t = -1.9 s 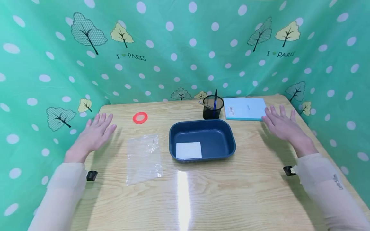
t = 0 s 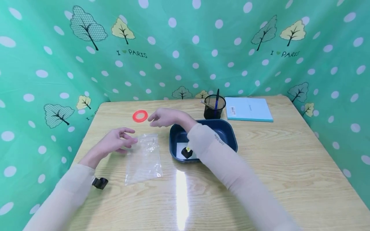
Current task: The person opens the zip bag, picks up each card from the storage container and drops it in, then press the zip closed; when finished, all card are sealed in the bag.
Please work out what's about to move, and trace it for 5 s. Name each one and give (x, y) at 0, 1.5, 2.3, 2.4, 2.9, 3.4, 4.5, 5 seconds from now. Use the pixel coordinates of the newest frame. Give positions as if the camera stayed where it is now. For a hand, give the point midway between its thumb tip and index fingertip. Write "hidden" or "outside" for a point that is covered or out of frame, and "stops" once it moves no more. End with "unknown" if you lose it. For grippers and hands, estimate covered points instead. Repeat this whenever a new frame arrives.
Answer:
clear plastic zip bag: (143, 158) (142, 160) (140, 162) (139, 160) (146, 144) (163, 139) (175, 143) (177, 143)
left hand: (132, 137) (140, 143) (137, 142) (135, 139) (140, 120) (166, 118) (184, 126) (184, 126)
right hand: (146, 123) (146, 138) (146, 136) (144, 136) (148, 123) (170, 124) (184, 127) (185, 127)

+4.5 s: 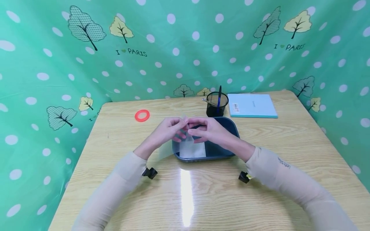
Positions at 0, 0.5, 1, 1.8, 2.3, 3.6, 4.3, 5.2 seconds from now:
clear plastic zip bag: (176, 142) (179, 142) (182, 142) (182, 142) (181, 138) (179, 136) (174, 137) (168, 137)
left hand: (186, 125) (186, 126) (188, 130) (185, 129) (176, 131) (187, 126) (185, 125) (181, 125)
right hand: (185, 126) (186, 126) (188, 128) (188, 131) (201, 121) (192, 121) (188, 131) (189, 131)

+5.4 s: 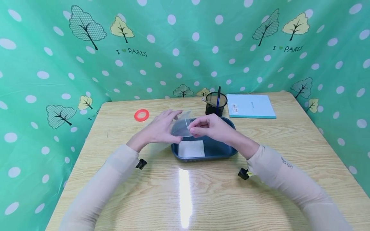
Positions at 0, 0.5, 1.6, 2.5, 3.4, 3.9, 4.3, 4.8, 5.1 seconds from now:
clear plastic zip bag: (167, 136) (164, 135) (152, 136) (150, 140) stops
white card: (191, 149) (191, 149) (191, 149) (191, 149) (193, 149) (194, 146) (193, 144) (194, 142) (199, 143)
left hand: (180, 125) (175, 127) (157, 131) (156, 136) stops
right hand: (188, 130) (188, 128) (194, 130) (195, 141) (197, 144) (198, 140) (197, 138) (199, 136) (202, 135)

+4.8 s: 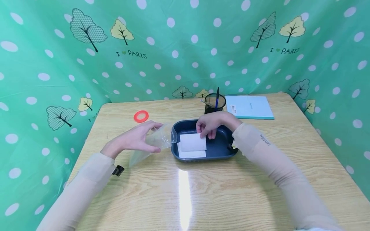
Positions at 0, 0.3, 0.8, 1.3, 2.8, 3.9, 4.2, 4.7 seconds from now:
white card: (193, 142) (197, 143) (196, 133) (191, 122) (176, 134) (170, 134) (165, 134) (162, 136)
right hand: (198, 136) (201, 136) (200, 127) (202, 120) (182, 124) (179, 122) (179, 121) (184, 123)

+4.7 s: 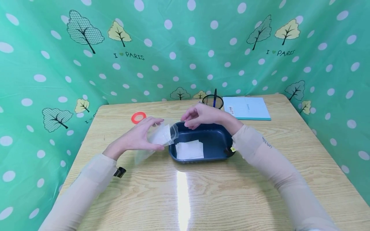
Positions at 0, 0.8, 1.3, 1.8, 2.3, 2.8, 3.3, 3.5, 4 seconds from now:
white card: (190, 150) (190, 150) (189, 151) (190, 152) (190, 151) (191, 147) (193, 144) (193, 143) (191, 141)
right hand: (181, 124) (191, 138) (191, 143) (191, 146) (192, 147) (192, 143) (193, 139) (192, 137) (193, 135)

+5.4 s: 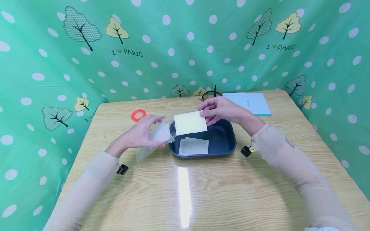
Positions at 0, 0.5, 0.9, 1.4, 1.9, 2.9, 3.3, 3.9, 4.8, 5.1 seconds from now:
white card: (191, 123) (188, 126) (186, 125) (177, 128) (170, 130) (161, 134) stops
right hand: (197, 113) (193, 114) (191, 114) (181, 117) (176, 118) (180, 117) (186, 121) (191, 130) (193, 136) (194, 139)

